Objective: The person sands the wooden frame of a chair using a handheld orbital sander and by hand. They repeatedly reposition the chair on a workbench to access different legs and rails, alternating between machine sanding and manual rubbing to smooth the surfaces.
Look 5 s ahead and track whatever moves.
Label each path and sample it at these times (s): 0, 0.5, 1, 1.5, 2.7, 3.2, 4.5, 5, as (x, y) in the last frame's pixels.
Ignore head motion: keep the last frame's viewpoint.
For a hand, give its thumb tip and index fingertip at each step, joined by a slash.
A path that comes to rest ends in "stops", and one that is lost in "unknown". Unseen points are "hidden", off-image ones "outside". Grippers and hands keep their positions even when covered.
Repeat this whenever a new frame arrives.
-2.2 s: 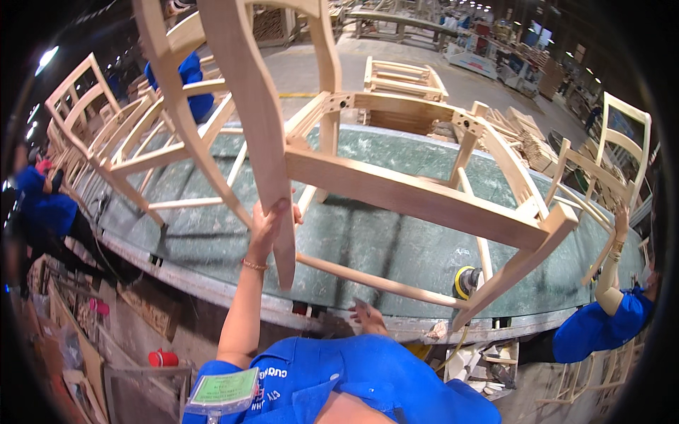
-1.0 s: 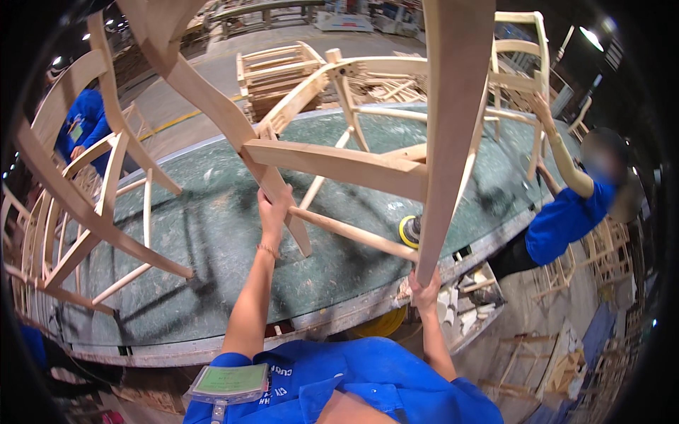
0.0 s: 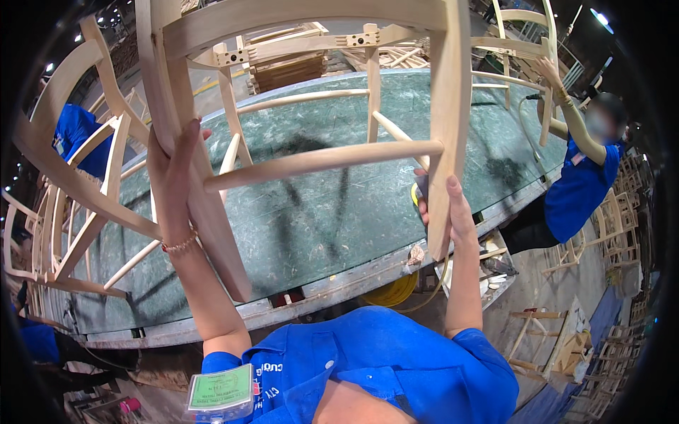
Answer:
orbital sander with yellow pad: (419, 193) (419, 193) (419, 193) (419, 193) (344, 214) (206, 202) (244, 186) (400, 149)
small gray piece of sandpaper: (422, 185) (429, 196) (436, 206) (442, 216) hidden (251, 189) hidden hidden
left hand: (193, 121)/(185, 116) (195, 105)/(184, 98) (174, 102)/(170, 95) (223, 207)/(223, 207) (195, 224)/(215, 210) (203, 242)/(232, 239) (190, 218)/(214, 205) (223, 220)/(243, 210)
right hand: (456, 177)/(421, 178) (452, 199)/(434, 195) (435, 191)/(434, 186) (457, 167)/(439, 167) (349, 220)/(359, 179) (227, 222)/(225, 148) (257, 205)/(263, 149) (421, 161)/(424, 73)

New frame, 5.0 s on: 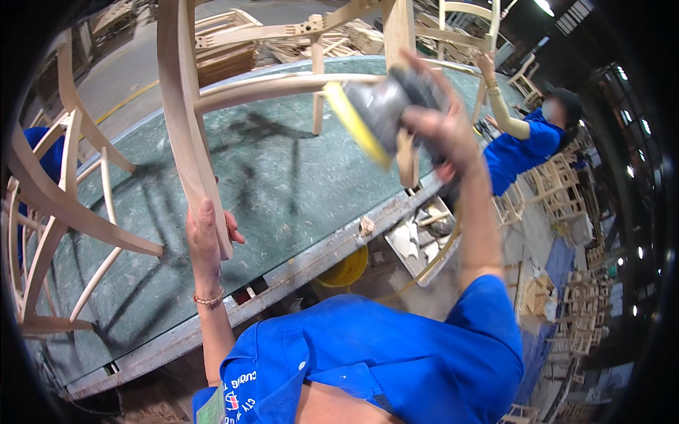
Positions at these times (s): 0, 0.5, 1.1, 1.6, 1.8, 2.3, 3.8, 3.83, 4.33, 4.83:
wooden chair frame: (286, 42) (267, 52) (202, 69) (198, 76) (201, 76) (201, 72) (249, 31) (266, 24) (316, 72) (393, 68)
orbital sander with yellow pad: (382, 109) (389, 58) (398, 130) (379, 123) (395, 125) (423, 66) (299, 237) (294, 237) (275, 227) (275, 227)
small gray piece of sandpaper: hidden hidden hidden hidden hidden hidden hidden hidden (347, 189) (406, 180)
left hand: (203, 198)/(215, 190) (202, 203)/(217, 200) (215, 204)/(229, 200) (215, 205)/(230, 199) (214, 201)/(229, 198) (211, 197)/(226, 196) (227, 213)/(228, 204) (231, 216)/(227, 205) (253, 269)/(243, 261) (327, 211)/(319, 216)
right hand: (399, 118)/(395, 55) (378, 47)/(360, 25) (405, 146)/(421, 98) (380, 141)/(347, 125) (393, 139)/(359, 126) (426, 80)/(391, 54) (307, 253)/(294, 222) (299, 252)/(288, 222) (362, 174)/(347, 150) (417, 158)/(410, 147)

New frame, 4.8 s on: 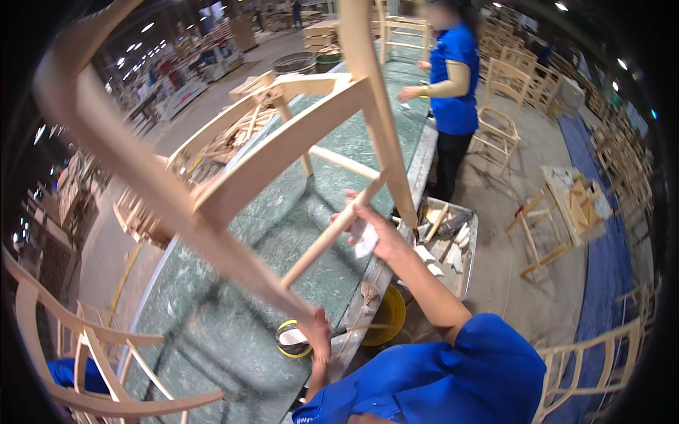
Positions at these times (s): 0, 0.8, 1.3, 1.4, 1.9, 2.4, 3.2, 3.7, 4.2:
wooden chair frame: (265, 148) (290, 86) (258, 133) stops
wooden chair frame: (90, 355) (90, 355) (90, 355) (90, 355) (90, 355) outside outside (110, 396) (111, 383)
small gray piece of sandpaper: (365, 236) (418, 261) (366, 273) (352, 286) (214, 365) hidden hidden hidden hidden
left hand: (321, 305)/(318, 312) (340, 162)/(311, 150) (328, 242)/(321, 227) (307, 285)/(302, 270) outside outside unknown
right hand: (358, 212)/(349, 197) (413, 275)/(412, 260) (363, 286)/(356, 269) (345, 296)/(337, 278) (216, 384)/(200, 357) (183, 411)/(176, 394) (169, 341)/(181, 320) (158, 375)/(147, 354) (155, 395)/(135, 382)

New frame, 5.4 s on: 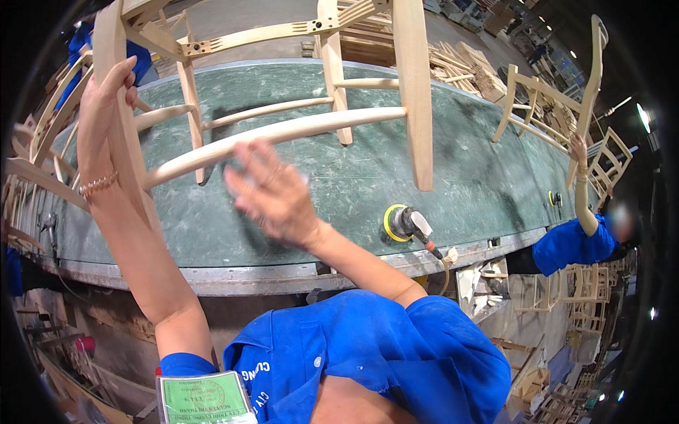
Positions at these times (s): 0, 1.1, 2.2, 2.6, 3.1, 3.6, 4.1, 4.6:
wooden chair frame: (260, 58) (261, 62) (260, 81) (264, 81) (258, 83) (269, 80) stops
orbital sander with yellow pad: (404, 223) (394, 161) (357, 64) (351, 62) (367, 85) (340, 112) (368, 88) (345, 61)
left hand: (133, 56)/(126, 75) (100, 96)/(98, 107) (93, 88)/(90, 96) (91, 87)/(91, 91) (83, 102)/(86, 99) (122, 51)/(116, 55) (116, 58)/(109, 64) (108, 63)/(105, 71)
right hand: (252, 199)/(241, 169) (399, 169)/(412, 140) (363, 89)/(352, 67) (355, 87)/(346, 64) (370, 110)/(371, 83) (349, 136)/(341, 113) (368, 104)/(373, 82) (348, 78)/(348, 55)

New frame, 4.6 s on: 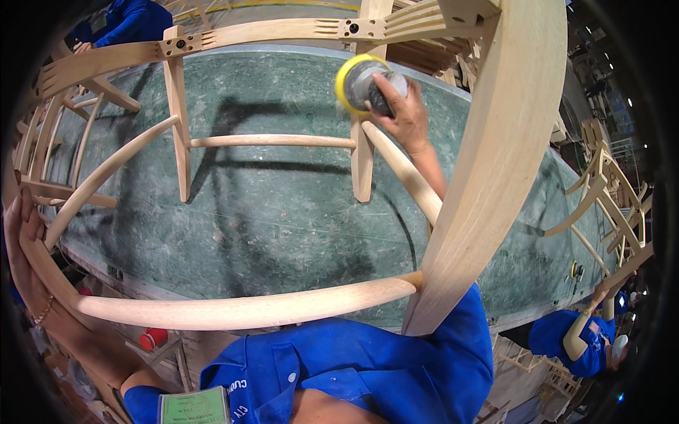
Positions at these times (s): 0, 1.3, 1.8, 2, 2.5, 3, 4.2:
wooden chair frame: (271, 85) (268, 85) (274, 74) (280, 78) (279, 73) (276, 65) (278, 62)
orbital sander with yellow pad: (369, 87) (343, 152) (341, 239) stops
right hand: (373, 108)/(377, 77) (341, 176)/(347, 150) (339, 255)/(345, 221) (371, 215)/(377, 195) (382, 127)/(376, 119) (395, 130)/(388, 124) (377, 125)/(384, 124)

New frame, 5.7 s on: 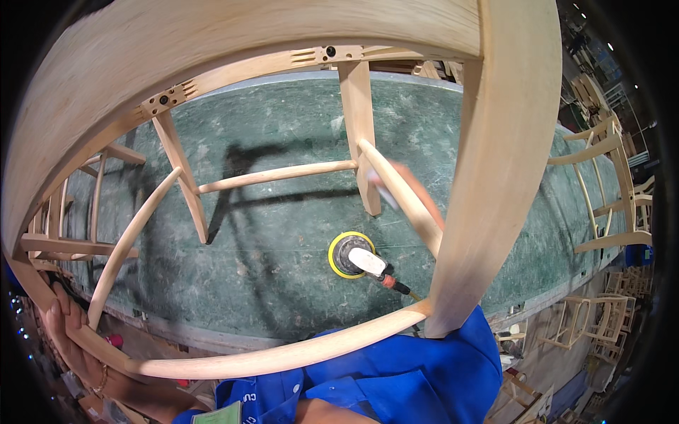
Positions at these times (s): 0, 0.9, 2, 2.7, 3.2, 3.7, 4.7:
wooden chair frame: (260, 106) (183, 160) (131, 207) (122, 224) (159, 252) (134, 233) (114, 226)
left hand: (55, 303)/(49, 278) (48, 272)/(50, 264) (55, 299)/(57, 278) (72, 317)/(65, 296) (63, 296)/(65, 278) (62, 291)/(64, 272) (78, 361)/(79, 314)
right hand: (368, 169)/(371, 160) (372, 249)/(372, 233) (426, 304)/(467, 287) (428, 309)/(465, 296) (425, 304)/(464, 292) (425, 301)/(464, 289) (431, 308)/(461, 300)

